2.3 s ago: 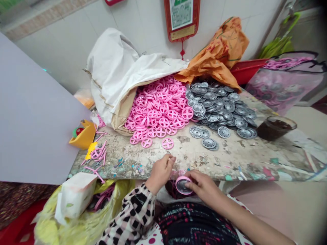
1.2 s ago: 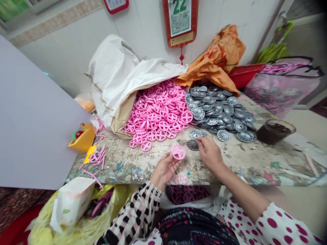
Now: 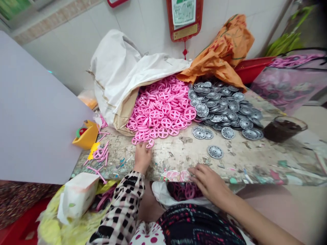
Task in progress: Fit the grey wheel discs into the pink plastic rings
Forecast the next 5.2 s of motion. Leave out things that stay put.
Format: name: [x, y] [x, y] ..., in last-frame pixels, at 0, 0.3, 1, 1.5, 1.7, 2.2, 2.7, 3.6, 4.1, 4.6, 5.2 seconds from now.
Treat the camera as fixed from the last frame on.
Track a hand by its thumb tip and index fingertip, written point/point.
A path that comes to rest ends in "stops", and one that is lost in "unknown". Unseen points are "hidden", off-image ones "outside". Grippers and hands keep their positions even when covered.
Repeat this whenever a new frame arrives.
pink plastic ring: [149, 143] [158, 146] [184, 161] [188, 164] [186, 166] hidden hidden hidden hidden hidden hidden
grey wheel disc: [215, 152] [212, 150] [192, 157] [189, 167] [187, 169] hidden hidden hidden hidden hidden hidden
pink plastic ring: hidden hidden [163, 133] [163, 133] [163, 133] [163, 133] [163, 132] [187, 145] [186, 151] [183, 180] hidden
grey wheel disc: hidden hidden hidden hidden hidden hidden hidden [185, 150] [185, 156] [183, 182] hidden
left hand: [149, 148]/[149, 143] [158, 151]/[158, 152] [183, 155]/[182, 155] [188, 161]/[183, 161] [187, 164]/[183, 163] [160, 140]/[162, 136] [164, 141]/[164, 139] [185, 148]/[180, 144] [187, 152]/[181, 150] [170, 145]/[169, 144] [159, 141]/[160, 141]
right hand: [193, 178]/[187, 172] [211, 155]/[212, 148] [195, 156]/[193, 152] [190, 162]/[187, 159] [189, 165]/[186, 163] [190, 176]/[183, 172] [202, 135]/[201, 131] [188, 147]/[189, 146] [187, 153]/[185, 148] [185, 177]/[178, 176] [196, 136]/[193, 132]

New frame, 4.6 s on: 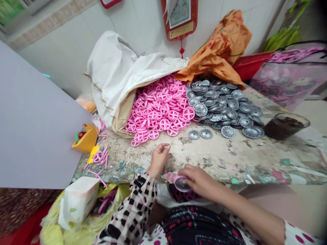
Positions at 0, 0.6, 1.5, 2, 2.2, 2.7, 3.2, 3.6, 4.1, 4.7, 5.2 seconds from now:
pink plastic ring: [154, 135] [157, 137] [168, 149] [179, 150] [181, 153] hidden hidden hidden hidden hidden hidden
grey wheel disc: [194, 135] [193, 134] [191, 139] [181, 152] [183, 157] hidden hidden hidden hidden hidden hidden
pink plastic ring: hidden hidden hidden [165, 145] [165, 145] [165, 144] [170, 146] [180, 149] [180, 154] hidden hidden
grey wheel disc: [206, 134] [206, 134] [206, 134] [206, 134] [206, 134] [206, 134] [204, 134] [183, 149] [181, 158] hidden hidden
grey wheel disc: [228, 132] [228, 132] [228, 132] [228, 132] [228, 132] [228, 132] [228, 132] [228, 132] [228, 132] [228, 132] [218, 137]
left hand: [169, 146]/[169, 145] [158, 142]/[159, 142] [170, 148]/[166, 146] [180, 150]/[176, 148] [182, 150]/[178, 150] [163, 151]/[164, 148] [168, 146]/[166, 149] [177, 149]/[176, 149] [181, 154]/[176, 153] [143, 139]/[141, 138] [162, 147]/[161, 148]
right hand: [185, 179]/[178, 178] [195, 136]/[193, 132] [189, 138]/[190, 137] [182, 151]/[182, 144] [183, 152]/[182, 149] [187, 184]/[182, 182] [202, 137]/[204, 131] [184, 145]/[187, 145] [182, 152]/[181, 151] [194, 167]/[190, 163] [222, 137]/[225, 135]

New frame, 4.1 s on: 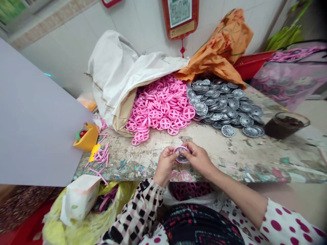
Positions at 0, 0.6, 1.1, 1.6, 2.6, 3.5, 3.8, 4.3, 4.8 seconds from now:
pink plastic ring: hidden hidden hidden [150, 134] [186, 155] [185, 186] hidden hidden hidden
grey wheel disc: [228, 131] [228, 131] [219, 135] [210, 140] [189, 159] hidden hidden hidden hidden
pink plastic ring: hidden hidden hidden hidden hidden hidden hidden [165, 134] [180, 143]
left hand: [181, 153]/[177, 152] [144, 138]/[142, 137] [163, 146]/[162, 147] [154, 137]/[146, 131] [187, 153]/[184, 153] [174, 150]/[173, 146] [176, 141]/[174, 132] [175, 139]/[174, 133] [176, 142]/[176, 142]
right hand: [182, 150]/[182, 149] [194, 165]/[190, 161] [222, 136]/[225, 134] [213, 142]/[210, 140] [188, 154]/[184, 151] [187, 185]/[182, 185] [200, 149]/[198, 144] [210, 130]/[205, 127] [199, 143]/[197, 134]

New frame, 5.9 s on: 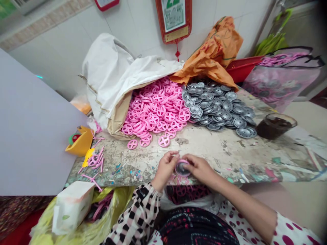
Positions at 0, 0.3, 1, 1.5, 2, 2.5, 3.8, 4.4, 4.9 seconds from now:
pink plastic ring: [163, 141] [163, 141] [167, 142] [171, 147] [171, 148] [173, 147] [176, 165] hidden hidden
grey wheel disc: hidden hidden hidden hidden [213, 153] hidden [178, 167] hidden hidden
pink plastic ring: hidden hidden hidden hidden hidden hidden [144, 142] [146, 140] [164, 148]
left hand: [180, 155]/[178, 154] [164, 148]/[164, 144] [169, 146]/[169, 140] [173, 150]/[172, 143] [165, 144]/[167, 141] [172, 154]/[171, 153] [179, 170]/[173, 164] [145, 144]/[145, 139] [163, 154]/[163, 152]
right hand: [183, 165]/[180, 164] [181, 194]/[175, 184] [224, 122]/[234, 116] [202, 145]/[205, 134] [214, 138]/[213, 136] [211, 154]/[207, 149] [179, 162]/[178, 161] [176, 189]/[173, 186] [200, 161]/[196, 159]

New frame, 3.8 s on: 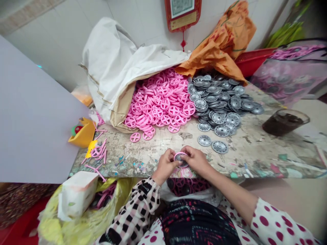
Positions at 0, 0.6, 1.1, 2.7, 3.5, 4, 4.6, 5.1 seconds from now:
pink plastic ring: [148, 135] [149, 133] [168, 141] [176, 157] hidden hidden hidden hidden
grey wheel disc: [204, 141] [204, 141] [204, 141] [178, 160] hidden hidden hidden hidden
pink plastic ring: hidden hidden hidden [166, 144] [167, 143] [169, 143] [184, 155] [183, 183]
grey wheel disc: [220, 147] [220, 147] [220, 147] [220, 147] [220, 147] [220, 140] [185, 158] [184, 184]
left hand: [183, 163]/[177, 157] [149, 137]/[148, 132] [167, 147]/[167, 145] unknown
right hand: [183, 156]/[181, 155] [180, 181]/[176, 179] [204, 155]/[200, 153] [177, 159]/[174, 155] [184, 171]/[181, 165] [221, 144]/[218, 138] [187, 154]/[184, 148] [183, 176]/[179, 177]

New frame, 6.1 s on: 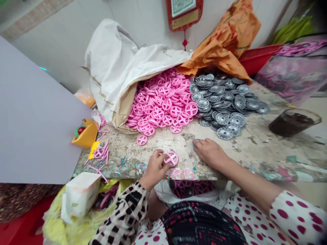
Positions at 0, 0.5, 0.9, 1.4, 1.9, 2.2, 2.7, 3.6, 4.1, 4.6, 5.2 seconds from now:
pink plastic ring: [171, 159] [177, 160] [178, 159] [181, 177] hidden hidden hidden hidden hidden hidden hidden
grey wheel disc: [196, 143] [191, 148] [180, 161] [182, 179] hidden hidden hidden hidden hidden hidden hidden
pink plastic ring: hidden hidden hidden [156, 140] [155, 139] [164, 139] [180, 150] [183, 159] [184, 161] hidden hidden
grey wheel disc: hidden hidden hidden hidden hidden [212, 137] [205, 140] [184, 162] [185, 163] hidden hidden
pink plastic ring: hidden hidden hidden hidden hidden hidden [151, 143] [151, 143] [151, 143] [152, 143] [170, 147]
left hand: [171, 164]/[170, 158] [180, 162]/[177, 157] [180, 159]/[178, 156] [171, 155]/[169, 152] [155, 144]/[155, 143] [162, 145]/[161, 146] [174, 150]/[176, 150] [183, 159]/[178, 157] [185, 159]/[181, 159] [153, 147]/[153, 145] [172, 150]/[170, 144]
right hand: [195, 149]/[193, 143] [196, 145]/[194, 143] [183, 158]/[183, 152] [183, 174]/[178, 172] [213, 144]/[212, 138] [215, 140]/[216, 135] [205, 142]/[205, 136] [184, 161]/[184, 157] [185, 159]/[184, 158] [190, 176]/[186, 172] [223, 133]/[226, 130]

